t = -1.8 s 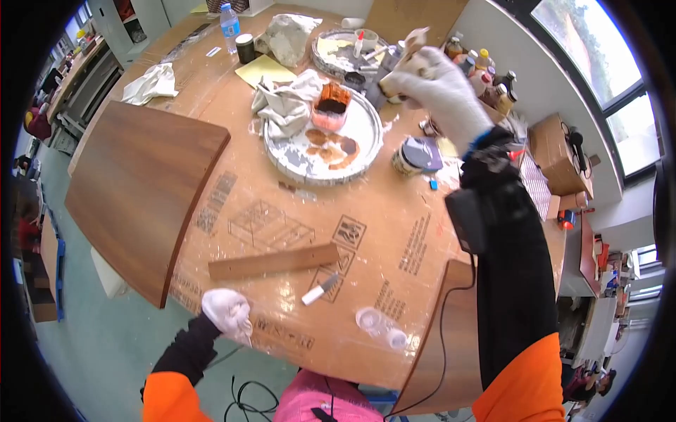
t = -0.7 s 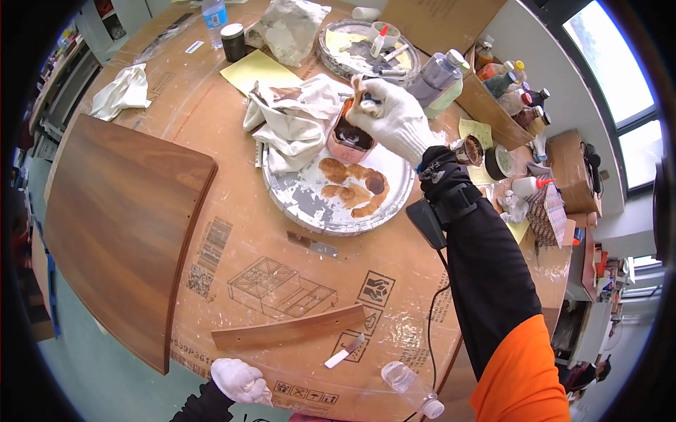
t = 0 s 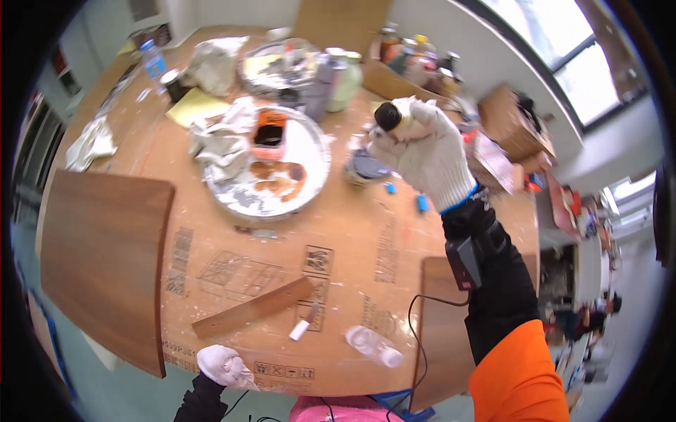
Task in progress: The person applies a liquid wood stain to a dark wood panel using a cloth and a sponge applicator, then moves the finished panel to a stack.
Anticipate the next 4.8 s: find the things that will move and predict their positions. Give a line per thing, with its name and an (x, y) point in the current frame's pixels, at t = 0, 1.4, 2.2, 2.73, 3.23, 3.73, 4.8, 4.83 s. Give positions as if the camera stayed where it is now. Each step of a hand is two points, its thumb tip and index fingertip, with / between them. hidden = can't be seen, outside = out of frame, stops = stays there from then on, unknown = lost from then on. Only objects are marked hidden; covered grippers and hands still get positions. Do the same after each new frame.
cloth-wrapped stain applicator: (399, 121) (529, 357) (534, 329) (533, 338) (535, 325) (533, 332) (529, 349) (529, 349)
white wiping rag: (243, 376) (406, 367) (412, 374) stops
left hand: (238, 361)/(236, 362) (415, 350)/(410, 351) stops
right hand: (421, 105)/(401, 109) (532, 353)/(532, 351) (529, 332)/(532, 327) (528, 340)/(530, 335) (531, 328)/(532, 322) (528, 335)/(530, 330) (527, 345)/(533, 343) (526, 345)/(532, 344)

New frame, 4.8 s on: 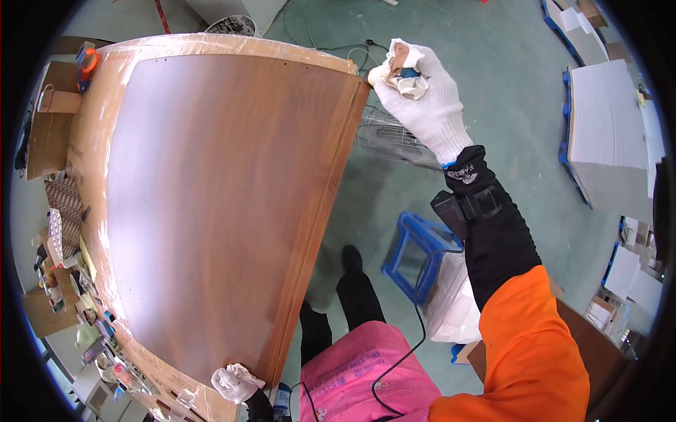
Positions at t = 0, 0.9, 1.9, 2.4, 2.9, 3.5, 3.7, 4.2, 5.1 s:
cloth-wrapped stain applicator: (401, 72) (381, 149) (319, 343) (332, 296) (335, 317) (310, 377) (327, 336) (291, 410) (301, 393)
white wiping rag: (244, 378) (242, 377) (243, 376) (244, 374) (246, 371) (245, 401) (238, 397) (239, 391) (241, 390)
left hand: (218, 369)/(220, 371) (217, 368)/(220, 370) (220, 367)/(221, 370) (221, 368)/(221, 369) (221, 367)/(220, 363) (220, 401)/(217, 397) (214, 399)/(215, 397) (215, 389)/(215, 386) (219, 389)/(218, 386)
right hand: (377, 82)/(391, 53) (360, 160)/(368, 140) (307, 332)/(309, 322) (319, 305)/(321, 285) (315, 318)/(326, 307) (296, 376)/(301, 372) (304, 333)/(313, 330) (286, 400)/(284, 401) (292, 391)/(291, 391)

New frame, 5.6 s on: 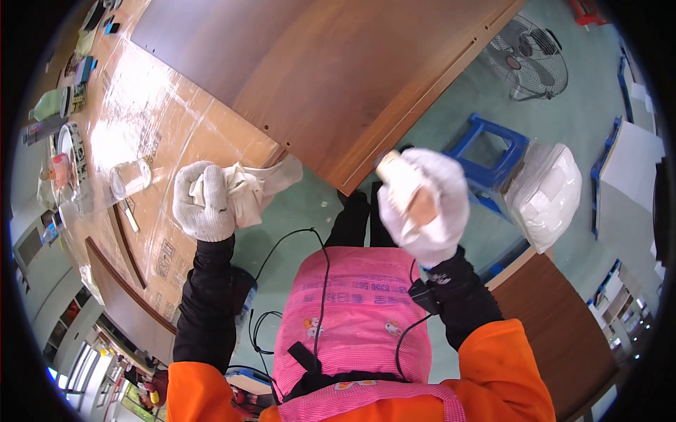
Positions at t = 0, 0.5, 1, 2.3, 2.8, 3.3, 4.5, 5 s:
cloth-wrapped stain applicator: (410, 192) (489, 129) (340, 264) (236, 98) (378, 249) (281, 120) (119, 30) (127, 35)
white wiping rag: (248, 190) (254, 188) (254, 188) (243, 178) (247, 174) (248, 174) (244, 185) (247, 188)
left hand: (212, 170)/(210, 167) (215, 171)/(214, 169) (227, 167)/(224, 166) (235, 161)/(231, 161) (238, 160)/(231, 158) (234, 156)/(228, 154) (247, 169)/(236, 176) (250, 170)/(240, 176)
right hand: (378, 200)/(402, 172) (450, 127)/(483, 107) (324, 258)/(321, 224) (249, 107)/(220, 98) (381, 244)/(362, 223) (295, 135)/(259, 117) (128, 37)/(123, 34) (133, 40)/(129, 41)

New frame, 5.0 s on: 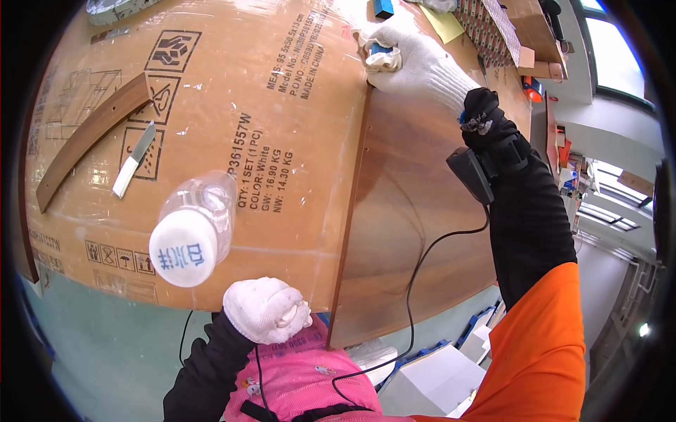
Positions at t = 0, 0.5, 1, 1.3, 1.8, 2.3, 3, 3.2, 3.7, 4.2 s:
cloth-wrapped stain applicator: (378, 53) (353, 207) (405, 48) (383, 50) (355, 233) (398, 54) (347, 324) (368, 380) (365, 385) (355, 383)
white wiping rag: (296, 315) (296, 313) (296, 314) (296, 314) (295, 312) (294, 313) (297, 306) (315, 269) (304, 138) (279, 248)
left hand: (306, 308)/(297, 304) (305, 306)/(297, 303) (305, 306)/(296, 305) (306, 306)/(295, 305) (306, 306)/(296, 302) (306, 306)/(296, 301) (301, 287)/(294, 282) (307, 205)/(296, 197) (369, 60)/(344, 40) (357, 160)/(352, 147)
right hand: (369, 65)/(367, 51) (354, 216)/(354, 197) (393, 54)/(396, 36) (373, 69)/(374, 42) (349, 234)/(353, 216) (389, 53)/(389, 40) (340, 330)/(348, 309) (353, 385)/(360, 374) (355, 387)/(362, 379) (345, 388)/(352, 376)

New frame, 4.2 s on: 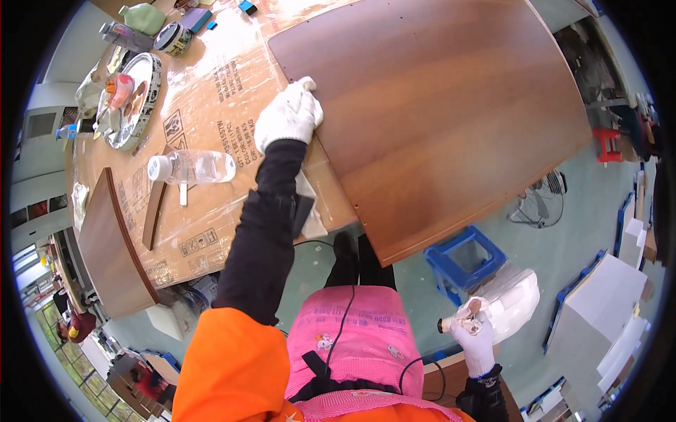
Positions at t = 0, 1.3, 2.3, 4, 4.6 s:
cloth-wrapped stain applicator: (465, 319) (483, 326) (562, 289) (599, 161) (596, 139)
white wiping rag: (306, 190) (381, 230) (528, 124) (565, 119) (482, 41)
left hand: (309, 92)/(310, 88) (418, 244)/(437, 217) (570, 156)/(572, 138) (579, 154)/(586, 144) (485, 50)/(480, 37)
right hand: (451, 326)/(462, 311) (477, 330)/(482, 319) (559, 287)/(559, 282) (598, 161)/(593, 157) (590, 142)/(591, 128)

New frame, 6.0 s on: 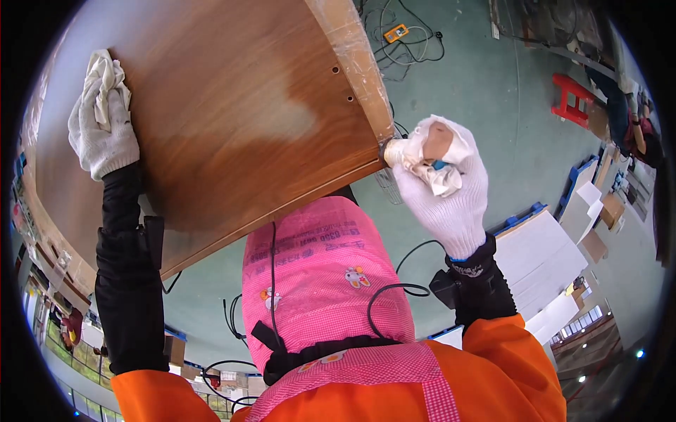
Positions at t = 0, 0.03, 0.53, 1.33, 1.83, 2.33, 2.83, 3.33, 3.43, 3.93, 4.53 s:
cloth-wrapped stain applicator: (429, 156) (425, 155) (422, 153) (435, 179) (412, 110) (405, 92) (413, 107) (395, 49) (378, 17) (379, 22) outside
left hand: (115, 88)/(100, 81) (115, 89)/(100, 81) (115, 90)/(99, 83) (115, 92)/(100, 84) (118, 95)/(103, 85) (120, 97)/(104, 86) (121, 96)/(105, 85) (122, 98)/(107, 86) (122, 99)/(107, 87) (122, 106)/(107, 91) (124, 113)/(107, 98)
right hand: (402, 170)/(424, 130) (401, 171)/(422, 131) (396, 166)/(417, 126) (406, 179)/(426, 143) (378, 124)/(400, 76) (374, 106)/(391, 59) (382, 120)/(399, 76) (361, 68)/(380, 10) (342, 36)/outside (349, 38)/outside outside

